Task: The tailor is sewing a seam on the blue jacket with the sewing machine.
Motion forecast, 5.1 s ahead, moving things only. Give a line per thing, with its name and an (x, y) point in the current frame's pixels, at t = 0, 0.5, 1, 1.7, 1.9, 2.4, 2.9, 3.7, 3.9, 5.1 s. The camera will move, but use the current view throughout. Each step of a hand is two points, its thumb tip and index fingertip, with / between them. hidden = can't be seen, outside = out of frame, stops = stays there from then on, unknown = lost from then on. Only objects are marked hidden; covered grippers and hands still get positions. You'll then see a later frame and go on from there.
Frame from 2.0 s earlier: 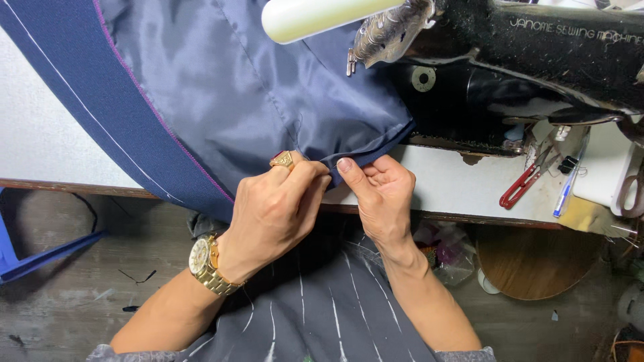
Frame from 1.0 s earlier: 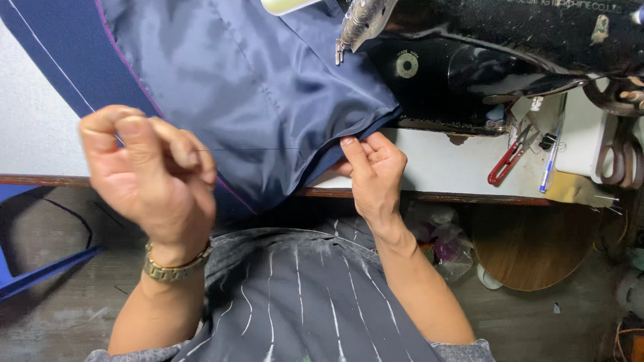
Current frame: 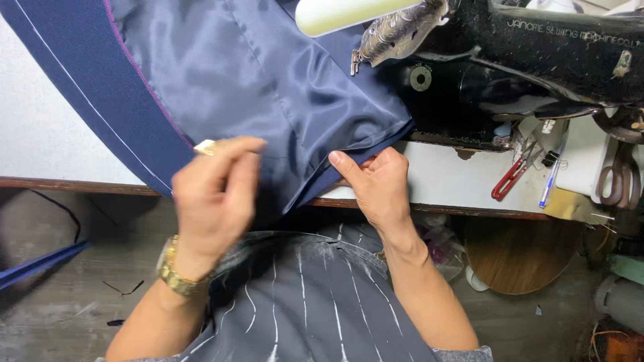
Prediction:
sewing needle with dark thread: (281, 155) (317, 160) (323, 161) (332, 163) stops
left hand: (250, 154)/(260, 147) (313, 156)/(308, 165) (308, 192)/(319, 150) (317, 174)/(332, 167) (319, 169)/(323, 168) (321, 169)/(322, 169) (323, 170)/(323, 170) (325, 170)/(327, 170) (326, 168)/(328, 168) (328, 163)/(329, 169)
right hand: (333, 154)/(354, 169) (341, 156)/(345, 153) (334, 155)/(338, 150) (361, 139)/(352, 154) (344, 149)/(346, 150) (343, 148)/(347, 146) (346, 148)/(353, 149) (347, 148)/(353, 147) (347, 147)/(353, 147) (347, 154)/(356, 151)

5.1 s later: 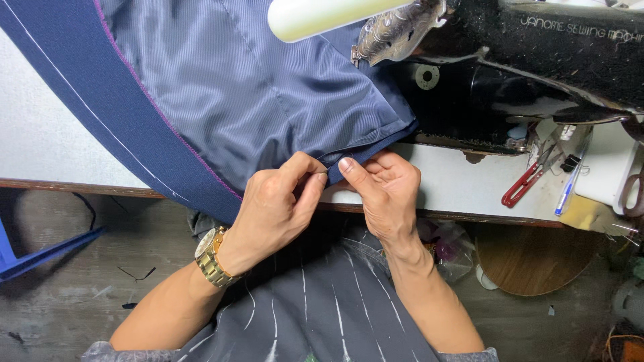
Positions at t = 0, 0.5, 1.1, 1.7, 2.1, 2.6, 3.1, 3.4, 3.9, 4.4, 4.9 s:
navy blue jacket with satin lining: (234, 87) (234, 88) (235, 89) (235, 89) (236, 89) (233, 35) outside (239, 14) (218, 66) (207, 96) (196, 94)
sewing needle with dark thread: (322, 172) (322, 174) (322, 173) (323, 172) (325, 173) (331, 179) (354, 167) (358, 179) (137, 257) outside (298, 193)
left hand: (319, 173)/(320, 179) (320, 173)/(323, 179) (320, 173)/(324, 179) (321, 173)/(325, 179) (322, 171)/(325, 182) (319, 181)/(319, 186) (339, 174)/(353, 166) (350, 172)/(351, 178) (143, 276)/(148, 252) outside (307, 199)/(293, 191)
right hand: (343, 160)/(353, 156) (341, 156)/(350, 154) (343, 157)/(354, 157) (343, 157)/(354, 157) (347, 161)/(357, 158) (350, 160)/(351, 161) (349, 160)/(359, 180) (339, 159)/(357, 182) (354, 154)/(350, 161) (349, 160)/(348, 169) (312, 151)/(335, 127)

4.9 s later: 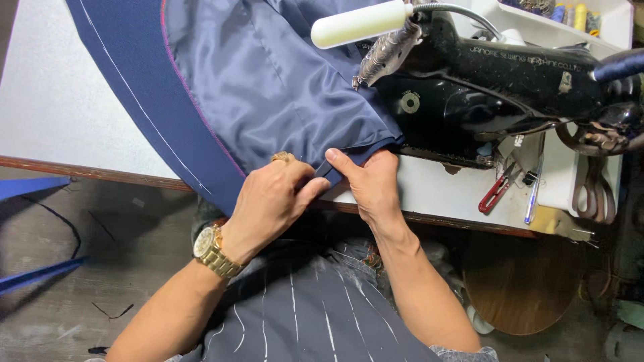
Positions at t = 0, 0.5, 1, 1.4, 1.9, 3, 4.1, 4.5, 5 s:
navy blue jacket with satin lining: (241, 93) (247, 91) (257, 99) (257, 96) (260, 91) (260, 100) stops
sewing needle with dark thread: (316, 175) (312, 164) (324, 180) (321, 175) (327, 167) (324, 164) (321, 163) (321, 170) (337, 160)
left hand: (324, 179)/(312, 174) (311, 167)/(308, 173) (315, 188)/(321, 188) (318, 180)/(321, 178) (323, 173)/(323, 173) (319, 168)/(320, 171) (321, 163)/(321, 171) (311, 175)/(308, 179) (326, 165)/(334, 167)
right hand: (326, 146)/(343, 132) (321, 166)/(330, 165) (327, 158)/(331, 161) (332, 155)/(336, 160) (338, 160)/(346, 156) (342, 160)/(348, 159) (344, 169)/(349, 166) (344, 164)/(350, 156) (347, 173)/(353, 164)

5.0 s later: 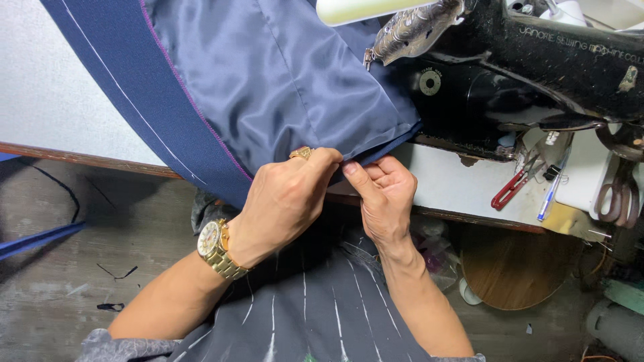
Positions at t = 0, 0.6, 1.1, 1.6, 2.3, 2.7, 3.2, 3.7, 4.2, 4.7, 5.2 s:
sewing needle with dark thread: (340, 162) (332, 152) (343, 158) (339, 162) (111, 162) (40, 144) (322, 167) (319, 155) (329, 176) (327, 170) (328, 167)
left hand: (327, 167)/(336, 170) (328, 152)/(324, 155) (331, 166)/(341, 157) (326, 163)/(332, 175) (107, 176)/(108, 171) (51, 138)/(61, 133) (332, 175)/(309, 166) (314, 157)/(324, 155) (323, 183)/(322, 179) (321, 178)/(315, 180) (322, 174)/(320, 176)
right hand: (350, 167)/(358, 156) (346, 163)/(355, 150) (348, 166)/(356, 156) (347, 168)/(350, 164) (347, 155)/(348, 166) (325, 170)/(329, 161) (338, 144)/(356, 154) (333, 158)/(345, 154) (342, 149)/(355, 167) (342, 150)/(352, 164) (346, 148)/(360, 170)

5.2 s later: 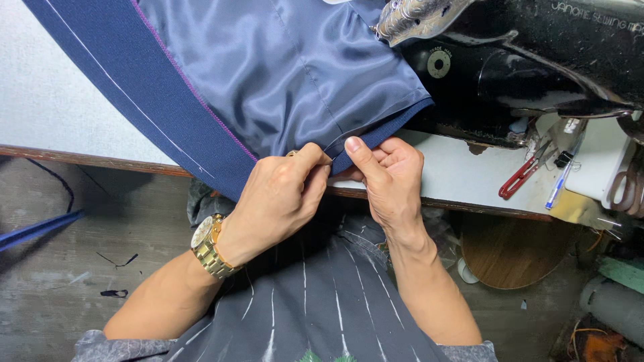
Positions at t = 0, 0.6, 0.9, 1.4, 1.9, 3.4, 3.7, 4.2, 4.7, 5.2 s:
navy blue jacket with satin lining: (260, 68) (261, 67) (258, 67) (257, 69) (256, 72) (247, 74) (254, 75) stops
sewing needle with dark thread: (331, 161) (332, 161) (331, 161) (332, 160) (340, 160) (291, 165) (309, 164) (305, 163) (318, 183) (309, 175)
left hand: (324, 168)/(322, 171) (331, 161)/(335, 168) (331, 162)/(332, 169) (317, 169)/(320, 175) (327, 173)/(341, 155) (283, 168)/(289, 164) (306, 167)/(303, 175) (298, 163)/(300, 174) (308, 192)/(312, 189) (301, 182)/(300, 182)
right hand: (350, 139)/(365, 163) (355, 141)/(357, 141) (359, 145)/(360, 146) (361, 144)/(362, 144) (353, 154)/(355, 154) (321, 150)/(342, 149) (344, 148)/(353, 137) (323, 161)/(337, 143) (322, 158)/(351, 173) (325, 154)/(331, 155)

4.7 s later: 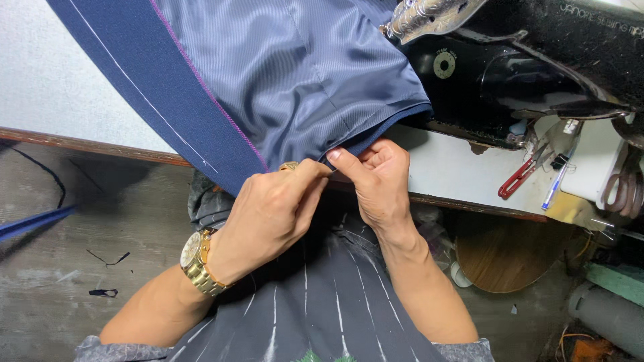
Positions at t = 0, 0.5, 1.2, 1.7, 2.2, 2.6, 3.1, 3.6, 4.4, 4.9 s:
sewing needle with dark thread: (330, 173) (321, 166) (322, 166) (322, 167) (324, 164) (323, 164) (320, 164) (322, 167) (309, 162) (56, 178)
left hand: (320, 182)/(324, 179) (312, 173)/(312, 172) (316, 172)/(313, 175) (312, 172)/(315, 175) (319, 170)/(319, 173) (317, 171)/(319, 173) (312, 168)/(312, 170) (309, 169)/(306, 174) (293, 158)/(299, 160) (44, 192)/(60, 180)
right hand: (331, 151)/(360, 166) (336, 147)/(341, 148) (339, 150)/(349, 162) (343, 152)/(357, 162) (343, 151)/(348, 159) (341, 153)/(340, 153) (343, 149)/(341, 153) (338, 152)/(337, 162) (327, 154)/(336, 176) (340, 152)/(351, 177)

